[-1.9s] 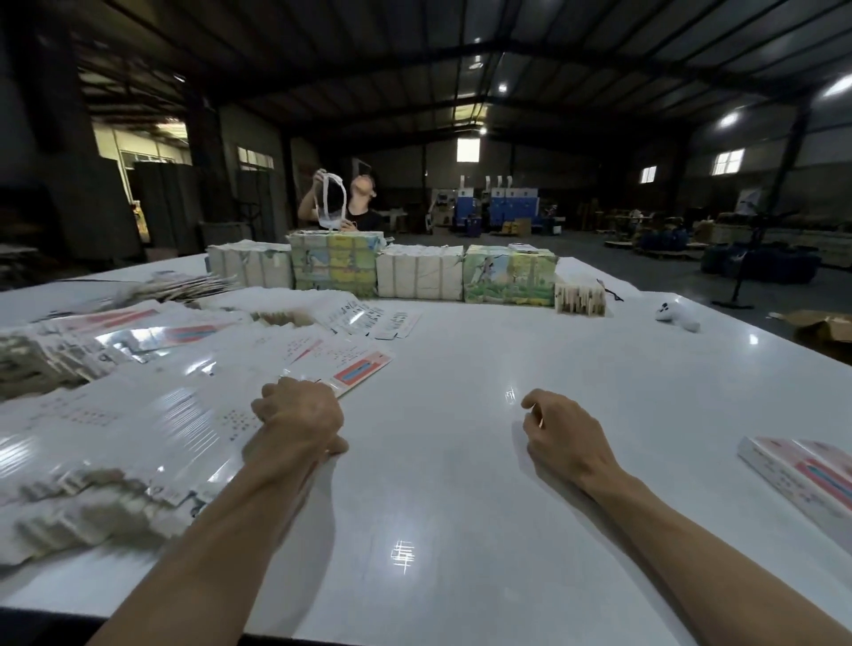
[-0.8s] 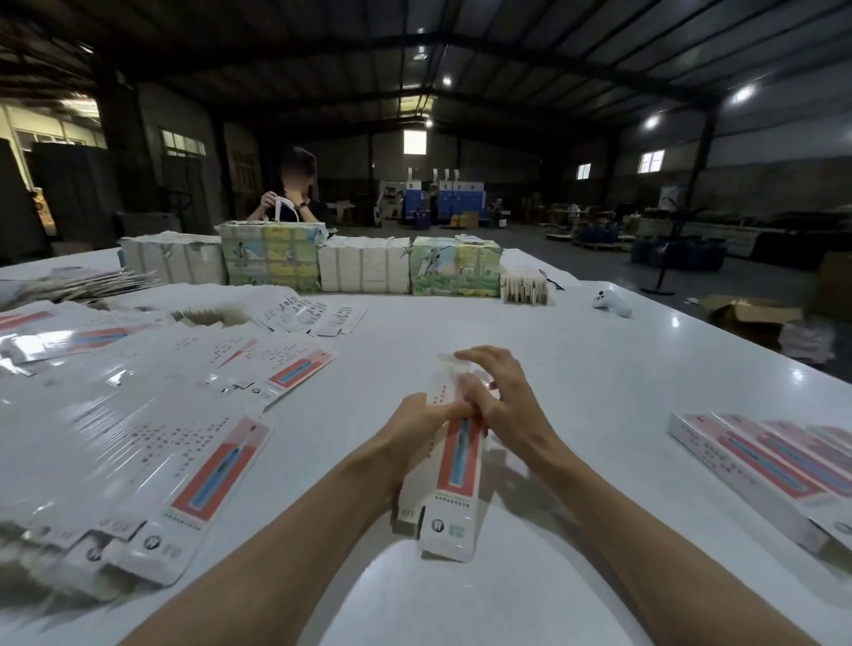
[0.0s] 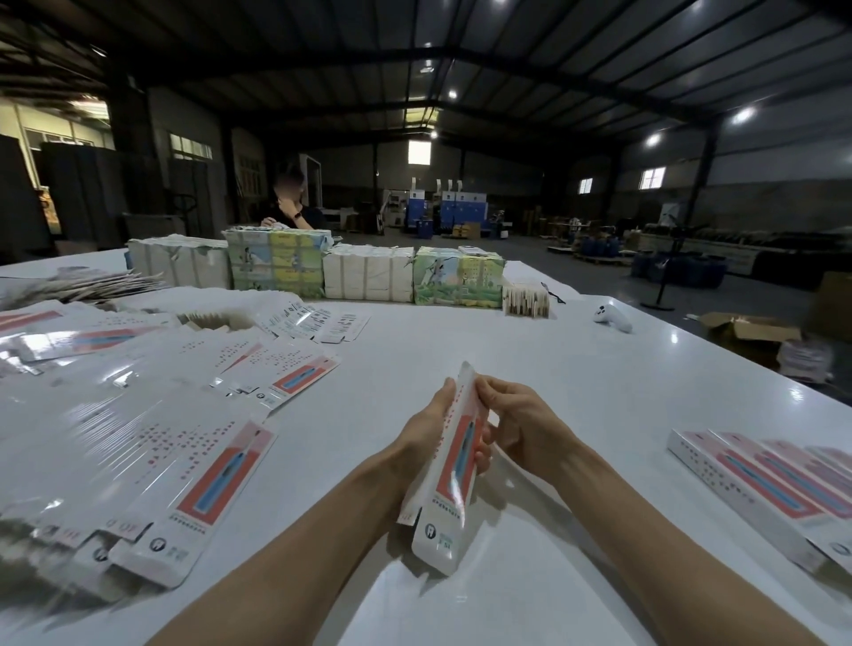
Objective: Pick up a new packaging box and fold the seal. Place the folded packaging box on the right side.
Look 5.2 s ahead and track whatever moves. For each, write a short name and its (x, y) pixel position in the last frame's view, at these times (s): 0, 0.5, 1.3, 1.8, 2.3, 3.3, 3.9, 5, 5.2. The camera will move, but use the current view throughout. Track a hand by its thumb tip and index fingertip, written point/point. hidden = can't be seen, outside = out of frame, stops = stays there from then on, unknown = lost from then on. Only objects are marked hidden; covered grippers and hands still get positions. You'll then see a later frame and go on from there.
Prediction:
white and red toothbrush box: (450, 466) (434, 450) (466, 455) (458, 461) (455, 462) (447, 462) (479, 449) (714, 483) (727, 490)
left hand: (457, 378)/(487, 425) (431, 377)/(469, 407) (503, 423)/(457, 366) (505, 437)/(470, 378) (506, 441)/(471, 375) (493, 430)/(458, 371) (460, 386)/(453, 369) (477, 425)/(494, 417) (474, 429)/(494, 423)
right hand: (476, 380)/(458, 393) (458, 381)/(469, 357) (474, 378)/(473, 372) (492, 370)/(479, 368) (500, 360)/(481, 366) (475, 381)/(471, 371) (476, 376)/(476, 359) (667, 465)/(666, 431) (697, 476)/(699, 442)

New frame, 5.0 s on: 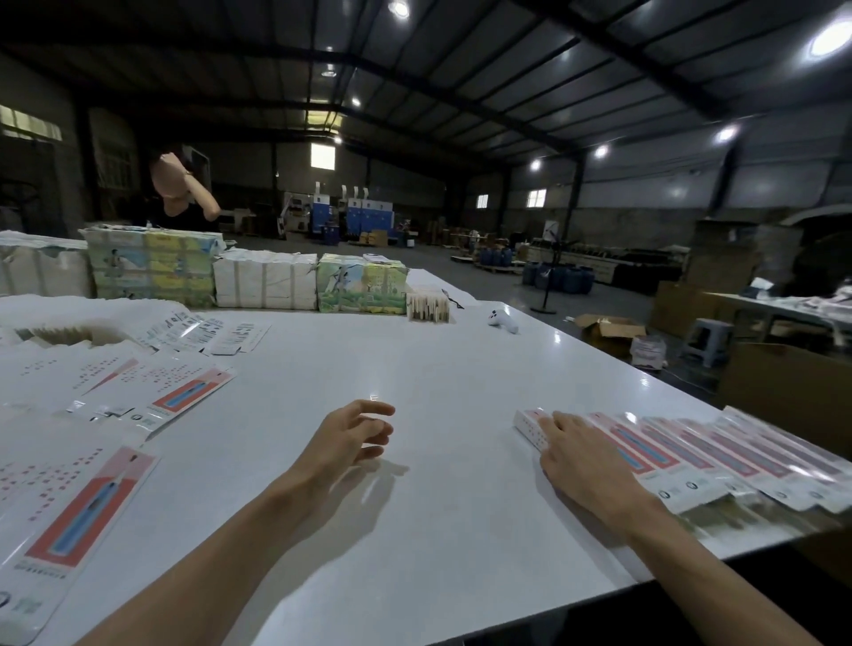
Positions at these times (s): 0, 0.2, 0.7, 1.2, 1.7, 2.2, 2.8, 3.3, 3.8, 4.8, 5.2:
white and red toothbrush box: (64, 530) (64, 530) (64, 530) (83, 537) (86, 492) (326, 455) (348, 472) (341, 455) (354, 454) (350, 461) (351, 469)
left hand: (379, 424)/(394, 415) (376, 429)/(395, 420) (355, 416)/(377, 411) (165, 485)/(91, 436) (130, 436)/(93, 422) (348, 396)/(347, 412) (334, 388)/(369, 425) (337, 377)/(373, 406) (334, 384)/(362, 396) (392, 431)/(357, 375) (400, 442)/(379, 389)
right hand: (539, 442)/(538, 414) (561, 448)/(562, 420) (400, 398)/(402, 395) (378, 418)/(371, 411) (371, 425)/(361, 408) (398, 380)/(392, 360) (366, 390)/(365, 398) (369, 379)/(371, 362) (362, 381)/(375, 360) (380, 369)/(373, 375) (396, 380)/(388, 375)

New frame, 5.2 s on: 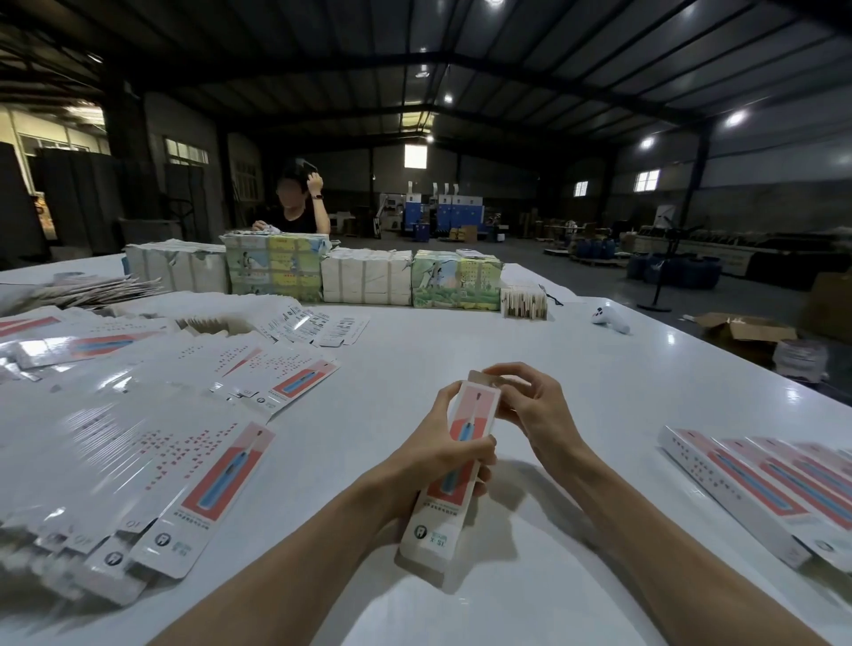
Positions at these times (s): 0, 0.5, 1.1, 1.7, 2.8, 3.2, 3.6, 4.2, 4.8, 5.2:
white and red toothbrush box: (453, 473) (453, 476) (453, 474) (447, 472) (455, 435) (528, 412) (683, 465) (739, 489) stops
white and red toothbrush box: (202, 495) (202, 495) (202, 495) (202, 495) (202, 495) (202, 495) (202, 495) (202, 495) (206, 501) (237, 447)
left hand: (502, 449)/(479, 390) (501, 451)/(473, 378) (498, 457)/(478, 375) (495, 444)/(470, 378) (422, 360)/(463, 381) (461, 399)/(470, 400) (467, 429)/(490, 428) (454, 432)/(475, 433) (261, 455)/(225, 420) (287, 421)/(249, 408)
right hand: (497, 381)/(488, 376) (495, 381)/(486, 379) (498, 384)/(487, 386) (489, 387)/(475, 379) (435, 423)/(446, 383) (516, 422)/(527, 412) (671, 468)/(674, 443) (546, 407)/(553, 393) (482, 425)/(471, 427) (480, 427)/(471, 427)

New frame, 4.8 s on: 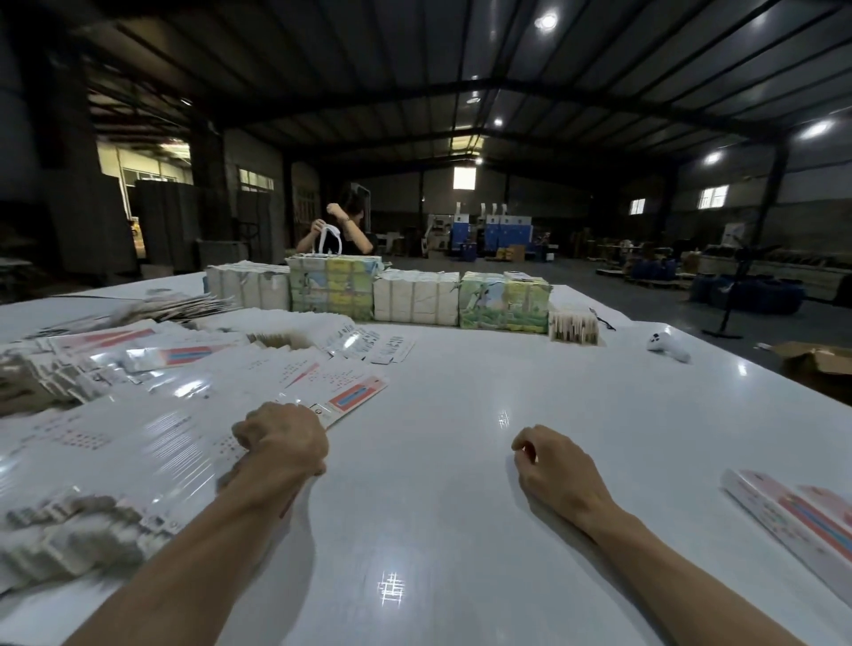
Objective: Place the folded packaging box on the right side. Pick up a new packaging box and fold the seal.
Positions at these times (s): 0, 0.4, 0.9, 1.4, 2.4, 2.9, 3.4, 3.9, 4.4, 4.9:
white and red toothbrush box: (273, 499) (301, 453) (498, 454) (486, 486) (490, 470) (498, 469) (489, 487) (491, 493) stops
left hand: (319, 462)/(289, 428) (342, 432)/(310, 418) (503, 412)/(500, 439) (496, 402)/(512, 439) (486, 414)/(510, 442) (546, 435)/(497, 371) (538, 461)/(502, 397) (543, 470)/(514, 400) stops
right hand: (527, 449)/(516, 450) (525, 451)/(516, 450) (534, 432)/(522, 430) (513, 412)/(503, 399) (509, 416)/(521, 386) (518, 409)/(522, 380) (515, 410)/(513, 400) (546, 409)/(527, 401) (535, 409)/(530, 413) (537, 413)/(527, 415)

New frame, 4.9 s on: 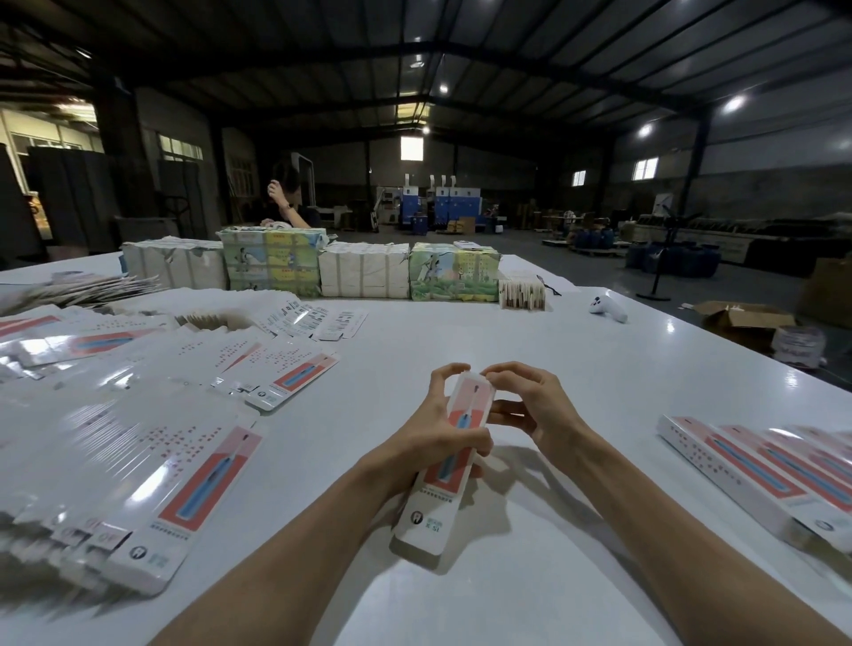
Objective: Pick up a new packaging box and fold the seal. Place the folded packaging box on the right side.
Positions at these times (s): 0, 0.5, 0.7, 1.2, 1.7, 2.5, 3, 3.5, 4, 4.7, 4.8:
white and red toothbrush box: (447, 466) (442, 462) (445, 462) (464, 415) (651, 446) (717, 469) stops
white and red toothbrush box: (186, 503) (186, 503) (186, 503) (186, 503) (186, 503) (186, 503) (192, 504) (197, 504) (272, 416) (441, 428) (441, 428)
left hand: (495, 440)/(470, 367) (484, 433)/(459, 373) (486, 430)/(456, 374) (439, 369)/(445, 362) (473, 419)/(494, 416) (464, 425)/(487, 422) (310, 428)/(290, 410) (246, 474)/(195, 429) (301, 394)/(282, 394) (454, 392)/(447, 375) (452, 391)/(448, 378)
right hand: (489, 377)/(480, 380) (470, 385)/(465, 378) (468, 385)/(463, 378) (445, 421)/(461, 400) (641, 460)/(647, 428) (499, 403)/(500, 393) (472, 416)/(458, 406) (476, 421)/(460, 414) (474, 418)/(457, 415) (468, 355)/(470, 334) (452, 355)/(449, 334)

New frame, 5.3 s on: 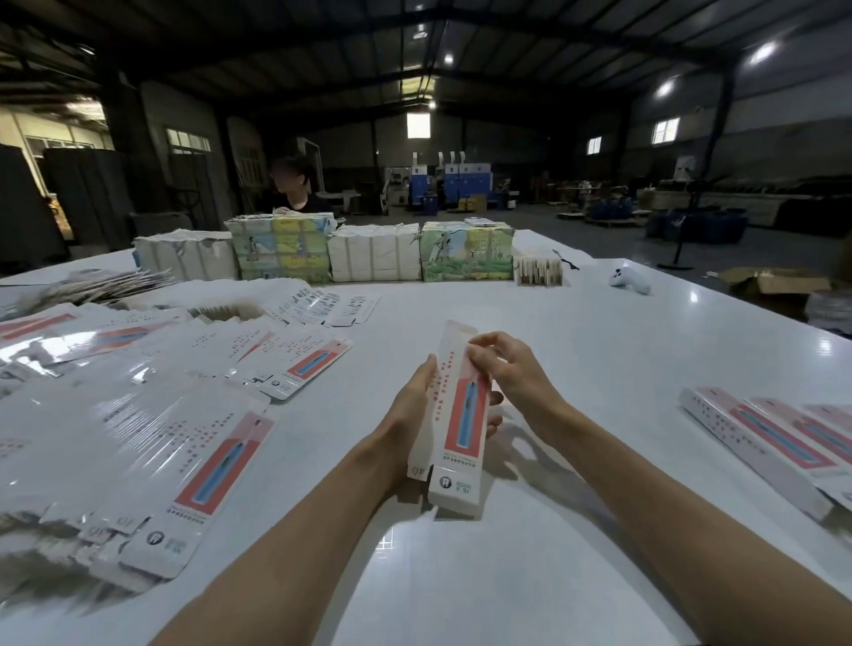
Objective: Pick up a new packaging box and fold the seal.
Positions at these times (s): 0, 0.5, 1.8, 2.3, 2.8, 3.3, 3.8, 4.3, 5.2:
white and red toothbrush box: (459, 420) (450, 414) (446, 424) (449, 432) (448, 436) (446, 436) (446, 437) (448, 435) (453, 429)
left hand: (440, 358)/(476, 383) (445, 354)/(477, 382) (488, 411)/(443, 341) (495, 416)/(459, 351) (496, 416)/(462, 350) (493, 420)/(462, 349) (496, 424)/(472, 339) (496, 423)/(467, 339) (490, 403)/(446, 347)
right hand: (472, 345)/(470, 355) (470, 340)/(466, 334) (460, 361)/(455, 345) (484, 346)/(470, 342) (487, 346)/(481, 341) (484, 341)/(475, 344) (489, 344)/(475, 349) (490, 347)/(477, 353) (469, 355)/(463, 347)

